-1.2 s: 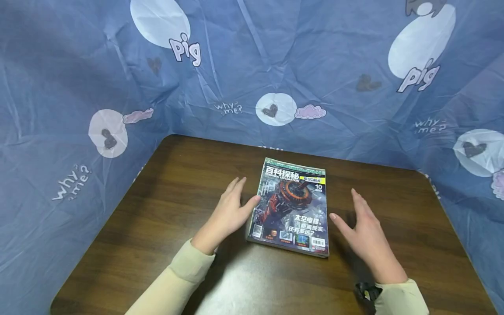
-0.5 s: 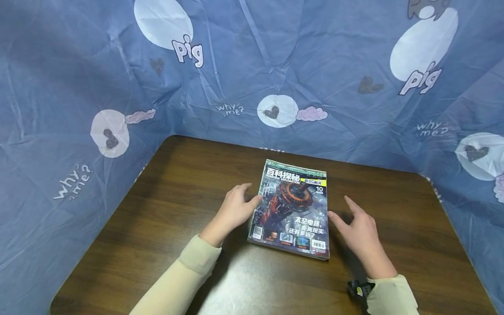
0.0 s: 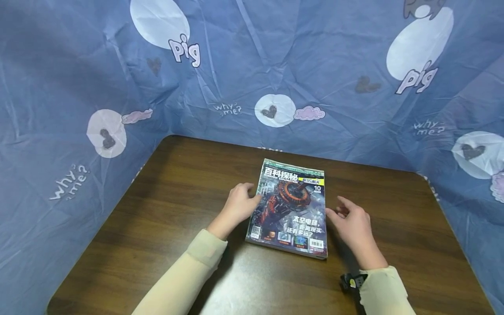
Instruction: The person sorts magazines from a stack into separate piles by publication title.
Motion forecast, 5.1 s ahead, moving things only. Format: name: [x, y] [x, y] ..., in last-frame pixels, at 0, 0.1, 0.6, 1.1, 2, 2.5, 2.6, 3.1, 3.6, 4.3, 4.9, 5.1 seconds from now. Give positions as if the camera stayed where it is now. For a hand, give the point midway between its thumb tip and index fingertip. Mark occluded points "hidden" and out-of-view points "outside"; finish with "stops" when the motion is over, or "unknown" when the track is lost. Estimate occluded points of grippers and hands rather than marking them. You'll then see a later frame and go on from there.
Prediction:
dark science magazine with orange space elevator cover: [288, 207] [288, 207] [288, 207] [289, 208] [291, 208] [292, 208] [292, 207] [290, 205] [289, 198] [272, 192] [251, 185] [245, 184]
left hand: [254, 188] [255, 187] [257, 190] [257, 190] [261, 191] [261, 196] [261, 196] [261, 195] [258, 191] [241, 185] [223, 179] [217, 178]
right hand: [326, 201] [325, 201] [319, 203] [318, 205] [318, 206] [317, 206] [317, 206] [318, 206] [314, 200] [297, 195] [279, 185] [272, 184]

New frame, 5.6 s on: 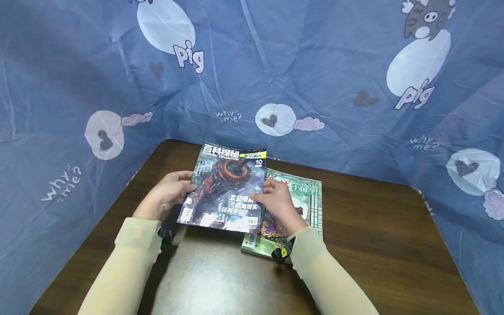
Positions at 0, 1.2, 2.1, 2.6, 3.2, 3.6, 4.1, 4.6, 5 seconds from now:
dark science magazine with orange space elevator cover: [225, 186] [197, 178] [195, 175] [194, 176] [193, 177] stops
left hand: [199, 180] [172, 174] [170, 170] [168, 171] [167, 174] [165, 175] [165, 176] [165, 177] [181, 169]
right hand: [253, 188] [223, 182] [220, 180] [219, 182] [216, 185] [215, 184] [216, 184] [218, 182] [221, 177]

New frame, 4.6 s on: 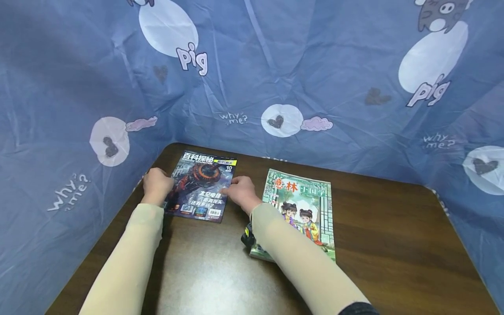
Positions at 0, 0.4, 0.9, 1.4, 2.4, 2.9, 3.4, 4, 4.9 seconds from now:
left hand: [171, 181] [186, 173] [212, 169] [228, 175] [246, 186] [254, 193] [257, 197] stops
right hand: [225, 185] [228, 180] [236, 175] [254, 176] [302, 191] [322, 204] [327, 209] [330, 211] [329, 213]

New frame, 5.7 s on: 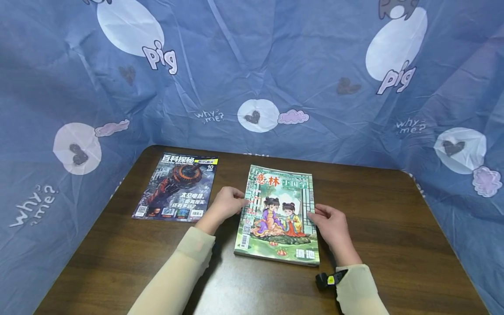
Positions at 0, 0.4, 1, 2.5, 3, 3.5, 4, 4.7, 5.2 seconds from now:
green magazine with two cartoon girls: [278, 212] [278, 212] [279, 211] [280, 211] [282, 208] [292, 208] [304, 211] [324, 212] [333, 210]
left hand: [245, 197] [246, 198] [248, 195] [251, 200] [252, 198] [259, 198] [269, 200] [286, 198] [293, 197]
right hand: [307, 206] [307, 206] [307, 206] [307, 208] [308, 209] [318, 210] [327, 212] [347, 214] [354, 215]

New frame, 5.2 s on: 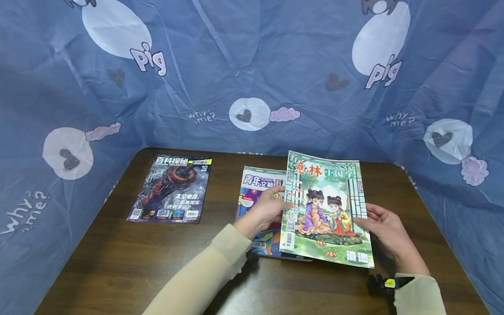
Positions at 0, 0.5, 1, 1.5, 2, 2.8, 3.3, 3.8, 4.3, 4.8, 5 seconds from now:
green magazine with two cartoon girls: [326, 206] [341, 207] [353, 207] [365, 206] [371, 203] [376, 202] [371, 202] stops
left hand: [286, 194] [301, 195] [311, 197] [324, 199] [330, 198] [338, 199] unknown
right hand: [347, 209] [359, 209] [370, 208] [383, 205] [386, 201] [389, 199] [384, 201] [387, 200] [396, 201] [393, 194] [389, 189]

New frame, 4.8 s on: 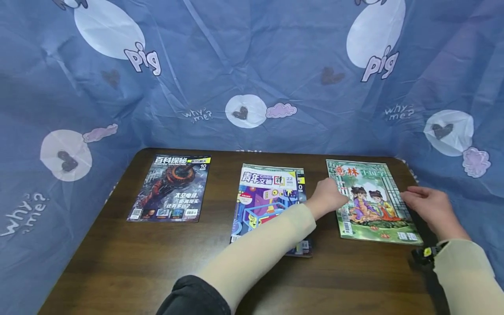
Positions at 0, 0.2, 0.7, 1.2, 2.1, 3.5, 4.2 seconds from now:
left hand: [334, 197] [333, 195] [322, 185] [291, 186] [241, 192] [236, 195] [238, 198]
right hand: [393, 189] [388, 183] [364, 176] [340, 178] [312, 191] [298, 198] [296, 199]

